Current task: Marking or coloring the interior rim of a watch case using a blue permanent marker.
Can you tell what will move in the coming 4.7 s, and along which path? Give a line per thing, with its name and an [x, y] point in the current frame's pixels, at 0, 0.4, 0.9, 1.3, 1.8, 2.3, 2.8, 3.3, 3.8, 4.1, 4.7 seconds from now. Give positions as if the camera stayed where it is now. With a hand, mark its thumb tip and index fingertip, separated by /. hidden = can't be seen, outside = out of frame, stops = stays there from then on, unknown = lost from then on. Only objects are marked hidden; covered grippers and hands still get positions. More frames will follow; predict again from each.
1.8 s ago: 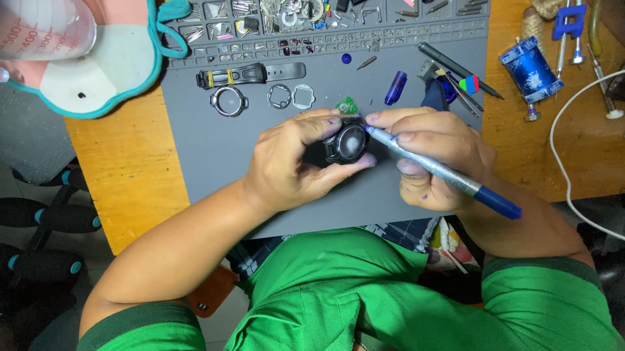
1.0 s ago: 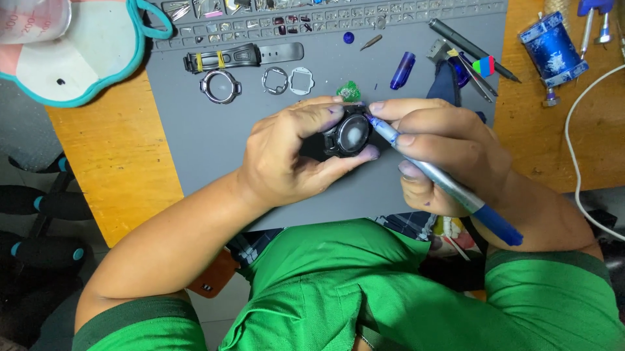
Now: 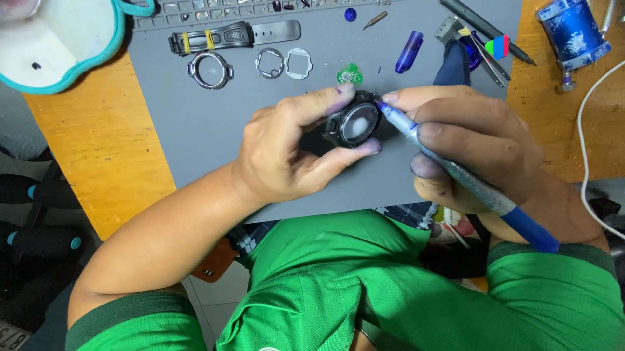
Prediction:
black watch case: [355, 121] [355, 98] [358, 92] [360, 94] [359, 96] [358, 97] [354, 90] [352, 92] [352, 93] [355, 94] [356, 97]
blue permanent marker: [466, 176] [486, 159] [489, 157] [487, 152] [477, 155] [460, 155] [443, 144] [442, 153] [451, 154] [465, 151] [472, 152]
left hand: [371, 151]/[337, 91] [362, 135]/[339, 47] [360, 129]/[340, 49] [361, 128]/[341, 50] [370, 133]/[334, 61] [370, 134]/[333, 68] [369, 131]/[334, 63] [364, 137]/[329, 63] [362, 136]/[329, 62] [362, 136]/[336, 62] [357, 138]/[339, 64]
right hand: [427, 162]/[430, 132] [437, 142]/[444, 111] [434, 141]/[440, 109] [434, 136]/[441, 106] [426, 136]/[432, 108] [416, 140]/[420, 108] [405, 126]/[402, 100] [411, 133]/[403, 114] [417, 138]/[406, 112] [421, 136]/[413, 106] [421, 138]/[418, 107]

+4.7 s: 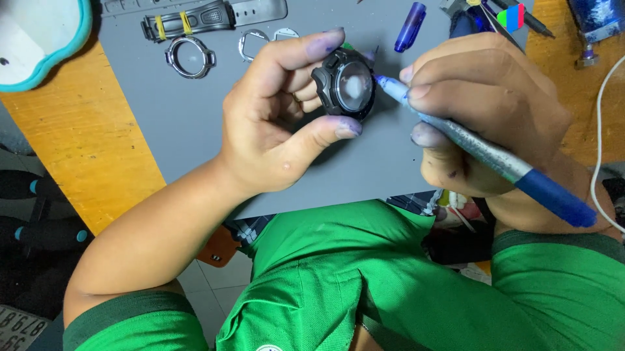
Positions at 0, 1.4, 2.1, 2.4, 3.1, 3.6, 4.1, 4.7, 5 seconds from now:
black watch case: [349, 85] [351, 86] [356, 95] [347, 84] [346, 85] [347, 87] [351, 88] [340, 89] [334, 88]
blue permanent marker: [482, 149] [492, 151] [479, 157] [468, 148] [487, 154] [472, 150] [467, 147] [511, 117] [498, 128]
left hand: [352, 131]/[328, 46] [347, 130]/[332, 39] [363, 141]/[334, 60] [350, 132]/[322, 42] [348, 136]/[321, 44] [353, 137]/[324, 49] [360, 133]/[326, 50] [309, 105]/[353, 36] [299, 83]/[365, 41]
right hand: [422, 133]/[420, 96] [429, 132]/[431, 96] [414, 142]/[422, 96] [415, 125]/[416, 97] [419, 138]/[439, 98] [415, 133]/[419, 97] [406, 130]/[418, 93] [476, 108]/[476, 83] [442, 126]/[453, 94]

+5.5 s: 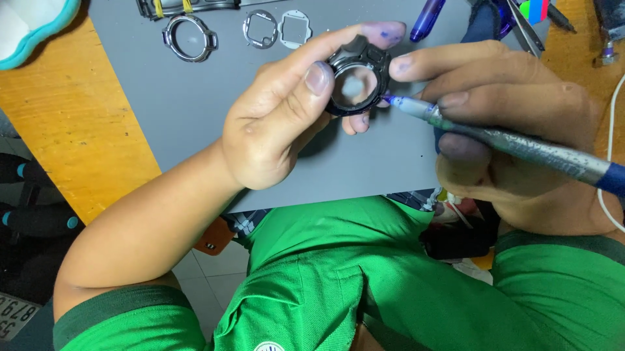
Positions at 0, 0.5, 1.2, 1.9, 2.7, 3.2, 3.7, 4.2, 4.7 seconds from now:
black watch case: [356, 79] [358, 76] [354, 75] [359, 76] [361, 79] [366, 79] [369, 80] stops
blue permanent marker: [513, 143] [500, 156] [491, 144] [508, 130] [515, 129] [503, 142] [509, 145] [531, 140] [525, 151]
left hand: [323, 75]/[385, 32] [331, 80]/[375, 35] [330, 69]/[379, 41] [340, 71]/[379, 46] [342, 79]/[379, 44] [356, 98]/[380, 41] [367, 115]/[375, 38] [348, 92]/[383, 28] [351, 95]/[389, 38]
right hand: [446, 143]/[450, 104] [421, 133]/[424, 109] [414, 128]/[417, 91] [421, 116]/[422, 88] [427, 112]/[429, 80] [427, 118]/[434, 80] [432, 122]/[444, 82] [456, 119]/[465, 82] [445, 125]/[462, 91]

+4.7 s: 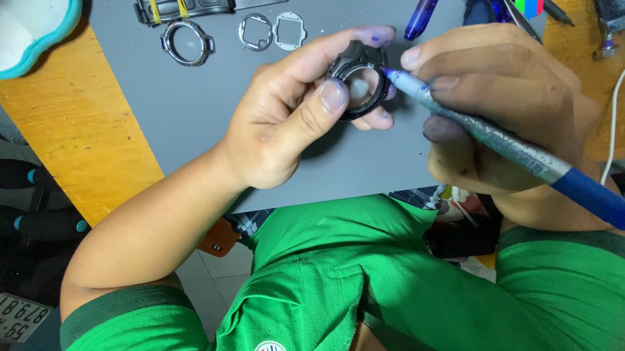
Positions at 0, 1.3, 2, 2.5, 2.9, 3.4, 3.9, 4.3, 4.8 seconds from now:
black watch case: [360, 82] [353, 74] [352, 77] [349, 77] [354, 80] [358, 82] [358, 82] [358, 84] [361, 87]
blue permanent marker: [510, 146] [509, 141] [495, 144] [494, 141] [503, 127] [507, 120] [511, 110] [505, 65] [509, 83]
left hand: [337, 95]/[377, 38] [320, 77]/[374, 31] [323, 78]/[371, 33] [319, 76]/[373, 34] [328, 89]/[375, 37] [331, 93]/[375, 37] [330, 83]/[376, 36] [329, 69]/[378, 47] [336, 79]/[382, 47]
right hand: [431, 122]/[447, 88] [441, 124]/[454, 91] [429, 119]/[433, 98] [427, 119]/[436, 91] [440, 111]/[451, 81] [449, 107]/[454, 78] [454, 95]/[454, 67] [460, 60]/[448, 47] [455, 70]/[447, 81]

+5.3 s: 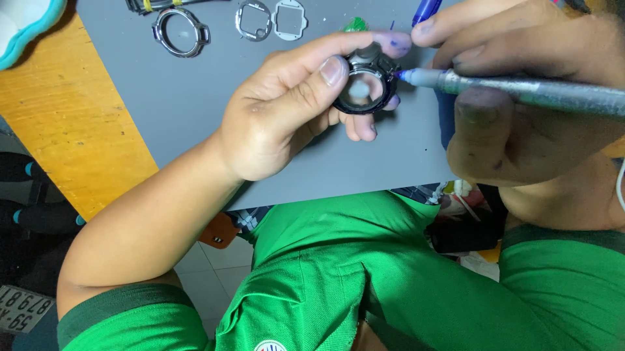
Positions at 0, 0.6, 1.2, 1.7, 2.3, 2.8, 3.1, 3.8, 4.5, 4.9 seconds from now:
black watch case: [365, 81] [348, 53] [343, 97] [364, 78] [358, 90] [365, 100] stops
blue permanent marker: [532, 91] [517, 57] [423, 99] [465, 90] [584, 136] [561, 162] [551, 164] [549, 159] [555, 161] [562, 159]
left hand: [341, 73]/[393, 44] [313, 38]/[364, 16] [307, 56]/[379, 61] [384, 141]/[363, 32] [372, 135]/[350, 38] [375, 137]/[365, 50] stops
right hand: [480, 80]/[481, 55] [499, 69]/[483, 20] [360, 125]/[385, 66] [380, 113]/[435, 62] [515, 124]/[534, 108] [468, 156]/[486, 125] [460, 160]/[469, 135] [460, 152]/[476, 123] [461, 143]/[465, 128] [462, 140]/[487, 118]

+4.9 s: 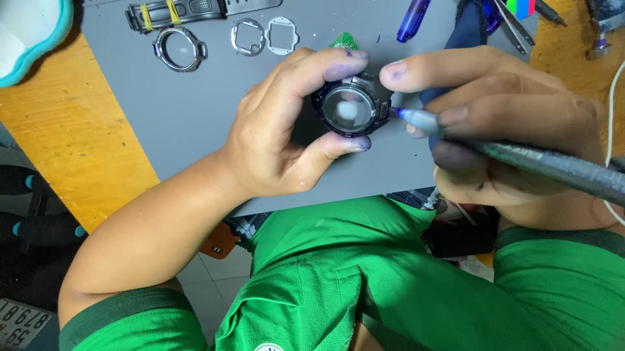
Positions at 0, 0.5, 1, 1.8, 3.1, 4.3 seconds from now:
right hand: [436, 141]/[456, 120] [441, 147]/[447, 117] [434, 137]/[439, 108] [435, 129]/[435, 103] [441, 140]/[457, 117] [436, 141]/[456, 112]

